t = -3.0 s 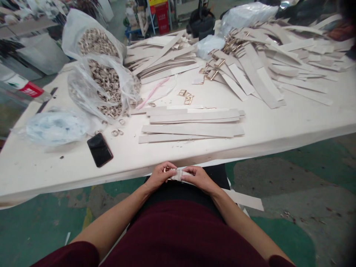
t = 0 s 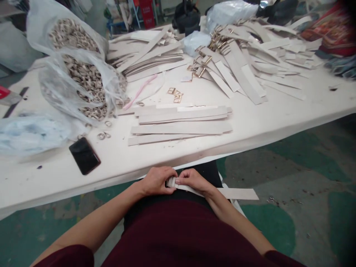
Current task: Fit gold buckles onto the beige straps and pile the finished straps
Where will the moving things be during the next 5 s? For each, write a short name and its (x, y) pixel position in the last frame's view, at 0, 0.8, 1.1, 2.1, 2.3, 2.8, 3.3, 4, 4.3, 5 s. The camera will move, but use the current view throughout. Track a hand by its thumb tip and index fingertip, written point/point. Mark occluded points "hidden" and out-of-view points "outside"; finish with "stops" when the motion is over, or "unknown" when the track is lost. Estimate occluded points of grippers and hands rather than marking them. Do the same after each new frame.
beige strap with gold buckle: (220, 193) (196, 178) (189, 174) (255, 89) stops
beige strap: hidden hidden hidden (184, 118) (170, 149) (173, 176) (170, 153) (172, 145) (173, 142) (178, 161)
left hand: (174, 189)/(178, 180) (177, 188)/(175, 183) (165, 173)/(171, 167) (147, 145)/(143, 134) (145, 146)/(147, 146) (163, 171)/(164, 165) (141, 149)/(144, 147) (103, 120)/(105, 118) (101, 125)/(106, 122) (146, 134)/(151, 129)
right hand: (177, 181)/(180, 183) (176, 185)/(180, 184) (191, 177)/(197, 177) (177, 116)/(176, 118) (184, 154)/(188, 155) (163, 163)/(165, 176) (161, 154)/(162, 159) unknown

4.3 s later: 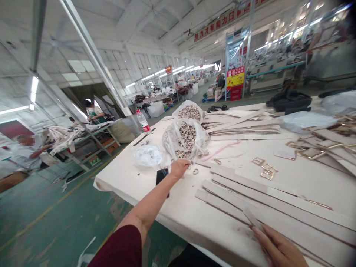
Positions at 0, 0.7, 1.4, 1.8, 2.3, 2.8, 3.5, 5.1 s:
beige strap: (264, 232) outside (253, 242) (254, 231) (252, 230) outside outside (272, 254)
gold buckle: hidden hidden hidden hidden hidden (282, 160) (278, 160) (247, 230)
beige keeper loop: hidden (227, 200) (238, 207) (245, 211) (260, 218) (277, 226) hidden hidden
left hand: (187, 165)/(190, 164) (230, 199)/(236, 196) (239, 217)/(251, 207) (243, 211)/(237, 189) (243, 209)/(238, 196) (272, 222)/(269, 212) (268, 170)/(268, 168) (245, 217)/(248, 216)
right hand: (253, 228)/(255, 240) (242, 214)/(234, 220) (244, 219)/(244, 231) (246, 217)/(248, 226) (242, 224)/(248, 216) (273, 230)/(270, 207) (314, 229)/(299, 225) (259, 227)/(251, 227)

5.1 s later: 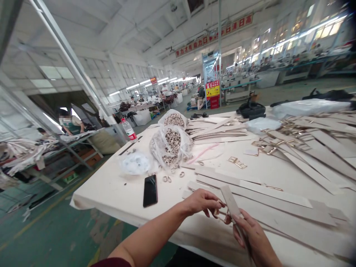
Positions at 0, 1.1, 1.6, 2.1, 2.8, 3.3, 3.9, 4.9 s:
beige strap: (243, 234) hidden (238, 241) outside (236, 240) (224, 234) (236, 252) (234, 187)
gold buckle: (221, 215) (217, 207) (229, 239) (245, 231) (231, 232) (226, 231) (222, 231) (191, 190)
left hand: (222, 207)/(225, 207) (215, 198)/(219, 205) (228, 228)/(235, 231) (234, 217)/(235, 216) (232, 222)/(232, 223) (223, 232)/(230, 231) (229, 245)/(219, 237) (199, 192)/(200, 193)

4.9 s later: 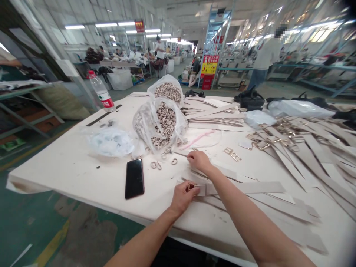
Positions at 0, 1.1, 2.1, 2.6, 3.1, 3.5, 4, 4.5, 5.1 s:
beige strap: (242, 188) (240, 188) (242, 186) (246, 188) (255, 191) (267, 197) (281, 213) outside outside
gold buckle: (192, 189) (191, 186) (197, 205) (205, 207) (214, 206) (220, 210) (233, 197) (219, 242) (225, 259)
beige keeper loop: (174, 162) (206, 195) (204, 200) (214, 203) (225, 207) (234, 210) (244, 239) outside outside
left hand: (198, 189)/(197, 188) (198, 188)/(196, 182) (200, 199)/(204, 196) (214, 207)/(215, 202) (224, 211)/(221, 205) (234, 219)/(232, 218) (282, 227)/(268, 226) (240, 255)/(230, 252) outside/(228, 262)
right hand: (188, 159)/(186, 160) (207, 198)/(206, 199) (207, 203)/(208, 204) (217, 210)/(215, 195) (240, 217)/(230, 198) (233, 219)/(229, 199) (301, 241)/(295, 216) outside outside/(224, 263)

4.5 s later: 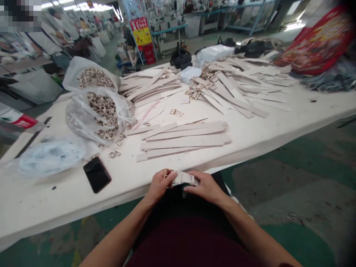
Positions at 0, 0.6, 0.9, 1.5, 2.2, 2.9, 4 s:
beige strap: (196, 181) (239, 207) (242, 209) (241, 207) (238, 206) (230, 202) (232, 76)
gold buckle: (167, 176) (176, 182) (176, 185) (176, 183) (176, 183) (178, 192) (207, 96)
beige keeper loop: (192, 179) (188, 186) (186, 189) (187, 189) (186, 185) hidden hidden
left hand: (177, 174)/(176, 176) (182, 184)/(181, 184) (181, 185)/(181, 183) (182, 183)/(180, 183) (182, 183)/(181, 182) (185, 199)/(189, 188) (166, 166)/(168, 164)
right hand: (186, 190)/(185, 179) (182, 197)/(179, 186) (189, 191)/(187, 192) (187, 197)/(188, 193) (182, 191)/(187, 190) (183, 192)/(187, 196) (178, 123)/(175, 121)

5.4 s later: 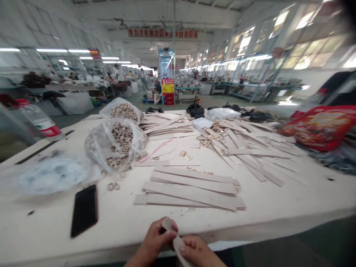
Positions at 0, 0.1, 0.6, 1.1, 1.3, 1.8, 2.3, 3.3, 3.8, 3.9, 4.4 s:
beige strap: (181, 251) (184, 245) (179, 221) (179, 218) (179, 217) (176, 215) (179, 217) (216, 217) (215, 212) (216, 212) (218, 224)
gold buckle: (183, 154) (183, 154) (183, 154) (183, 154) (183, 154) (183, 154) (183, 154) (183, 154) (183, 153) (183, 153) (181, 178)
beige keeper loop: hidden hidden (123, 176) (123, 176) (124, 176) (154, 196) (166, 200) hidden hidden hidden hidden
left hand: (178, 234)/(177, 232) (177, 228)/(175, 231) (163, 211)/(165, 207) (118, 177)/(120, 177) (126, 177)/(126, 177) (154, 201)/(155, 199) (163, 204)/(164, 200) (189, 182)/(191, 176) unknown
right hand: (182, 251)/(179, 258) (177, 253)/(173, 252) (171, 218)/(170, 223) (171, 211)/(174, 223) (171, 212)/(170, 218) (171, 208)/(168, 211) (176, 209)/(173, 211) (204, 199)/(202, 194) (207, 197)/(203, 192) stops

